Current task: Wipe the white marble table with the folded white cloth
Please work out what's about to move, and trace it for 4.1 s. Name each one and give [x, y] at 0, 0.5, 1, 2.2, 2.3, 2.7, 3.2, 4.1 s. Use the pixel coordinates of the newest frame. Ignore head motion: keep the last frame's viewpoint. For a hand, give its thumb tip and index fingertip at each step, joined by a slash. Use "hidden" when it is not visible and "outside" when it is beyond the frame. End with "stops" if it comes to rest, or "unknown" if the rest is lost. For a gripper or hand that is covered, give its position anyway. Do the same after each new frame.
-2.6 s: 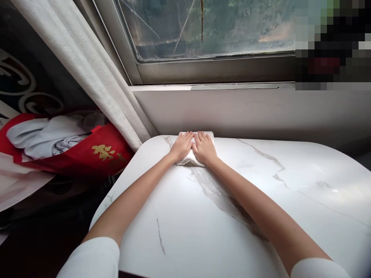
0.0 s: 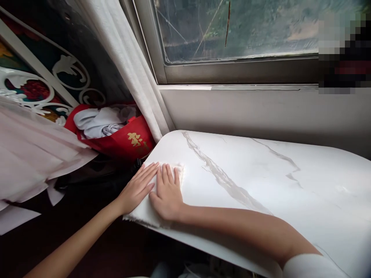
folded white cloth: [154, 193] [161, 176] [188, 141] [204, 224] [204, 216] [213, 158] [221, 143] [249, 225]
left hand: [153, 183]/[161, 167] [160, 166]/[166, 155] [188, 134]/[191, 129] [199, 210]/[205, 187] [201, 202]/[205, 182] [212, 148]/[214, 141] [220, 135]/[222, 130] [247, 211]/[252, 191]
right hand: [150, 189]/[158, 167] [162, 167]/[164, 155] [190, 135]/[193, 127] [203, 220]/[199, 191] [202, 211]/[200, 185] [215, 151]/[214, 140] [223, 136]/[223, 129] [248, 220]/[247, 190]

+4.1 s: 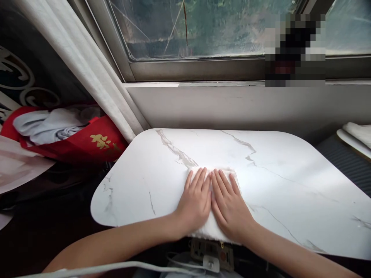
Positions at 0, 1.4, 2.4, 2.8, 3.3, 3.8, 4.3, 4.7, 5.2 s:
folded white cloth: [211, 203] [225, 146] [255, 189] [246, 144] [255, 151] [294, 209] [293, 192] [271, 147] [278, 142]
left hand: [210, 192]/[215, 175] [224, 140]/[224, 133] [254, 179]/[252, 164] [246, 137]/[244, 131] [253, 143]/[250, 135] [297, 201]/[288, 179] [292, 183]/[288, 168] [271, 139]/[269, 132] [278, 136]/[274, 130]
right hand: [211, 199]/[208, 174] [227, 142]/[224, 133] [255, 180]/[249, 161] [249, 139]/[244, 130] [255, 145]/[250, 135] [294, 203]/[294, 179] [292, 184]/[285, 164] [275, 141]/[269, 132] [281, 138]/[274, 129]

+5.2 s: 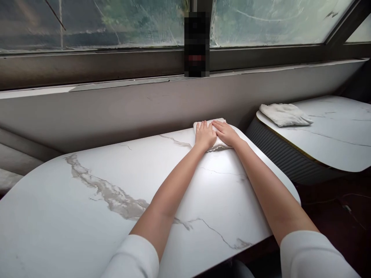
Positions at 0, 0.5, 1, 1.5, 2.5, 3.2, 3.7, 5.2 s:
folded white cloth: [215, 136] [247, 164] [256, 208] [209, 149] [207, 203] [175, 183] [167, 145] [128, 194]
left hand: [212, 131]/[210, 124] [247, 158]/[240, 145] [259, 204]/[250, 178] [206, 142]/[205, 133] [206, 196]/[207, 175] [171, 172]/[172, 157] [163, 136]/[164, 130] [121, 184]/[126, 169]
right hand: [216, 131]/[210, 124] [248, 158]/[240, 145] [259, 204]/[253, 182] [210, 143]/[205, 133] [208, 198]/[203, 174] [174, 176]/[172, 160] [165, 139]/[165, 130] [122, 189]/[125, 169]

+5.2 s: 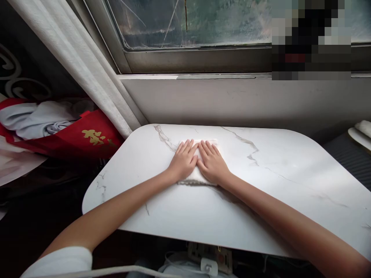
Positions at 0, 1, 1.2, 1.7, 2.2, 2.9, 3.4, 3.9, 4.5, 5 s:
folded white cloth: [198, 164] [189, 157] [179, 190] [167, 193] [175, 136] [163, 152] [115, 204] [133, 159] [149, 135] [136, 156]
left hand: [195, 155]/[197, 145] [188, 148]/[193, 139] [177, 178]/[185, 162] [165, 182]/[172, 165] [174, 129]/[179, 123] [162, 144]/[168, 136] [112, 194]/[121, 174] [131, 150]/[137, 141] [147, 129]/[152, 123] [135, 148]/[142, 139]
right hand: [198, 159]/[198, 145] [189, 152]/[193, 139] [179, 187]/[181, 164] [166, 189]/[169, 165] [175, 130]/[179, 122] [163, 147]/[168, 134] unknown

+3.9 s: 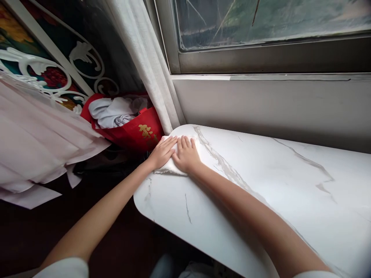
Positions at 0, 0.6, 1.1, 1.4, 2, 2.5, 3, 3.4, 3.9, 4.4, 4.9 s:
folded white cloth: [174, 157] [188, 134] [177, 155] [166, 192] [186, 155] [207, 138] [206, 177] [222, 254] [226, 180] [240, 143] [250, 162]
left hand: [173, 148]/[178, 139] [187, 129]/[192, 122] [178, 147]/[184, 138] [165, 180]/[174, 164] [186, 147]/[191, 137] [206, 132]/[211, 126] [204, 167]/[209, 155] [215, 236]/[224, 207] [225, 172]/[227, 157] [241, 135]/[243, 127] [252, 153]/[254, 142]
right hand: [173, 152]/[179, 138] [188, 130]/[193, 121] [178, 150]/[184, 137] [165, 187]/[171, 165] [188, 148]/[191, 136] [209, 133]/[213, 125] [207, 170]/[209, 153] [222, 247]/[215, 209] [227, 174]/[225, 156] [244, 135]/[245, 126] [255, 156]/[254, 143]

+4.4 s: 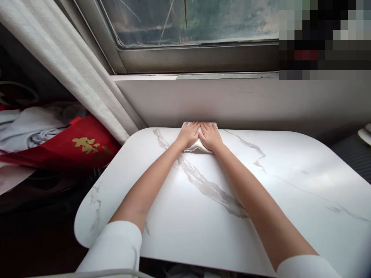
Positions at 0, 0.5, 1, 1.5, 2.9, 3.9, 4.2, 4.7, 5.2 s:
folded white cloth: [199, 139] [207, 156] [232, 228] [244, 189] [302, 256] [272, 146] [289, 160] outside outside
left hand: [197, 132]/[200, 124] [206, 147]/[208, 137] [234, 217]/[234, 191] [243, 179]/[242, 162] [308, 247]/[298, 212] [274, 139]/[271, 129] [288, 152]/[283, 140] outside/[366, 213] outside
right hand: [200, 132]/[201, 123] [209, 150]/[208, 137] [233, 222]/[231, 192] [244, 178]/[238, 159] [304, 248]/[311, 221] [277, 139]/[268, 129] [291, 153]/[281, 141] outside outside

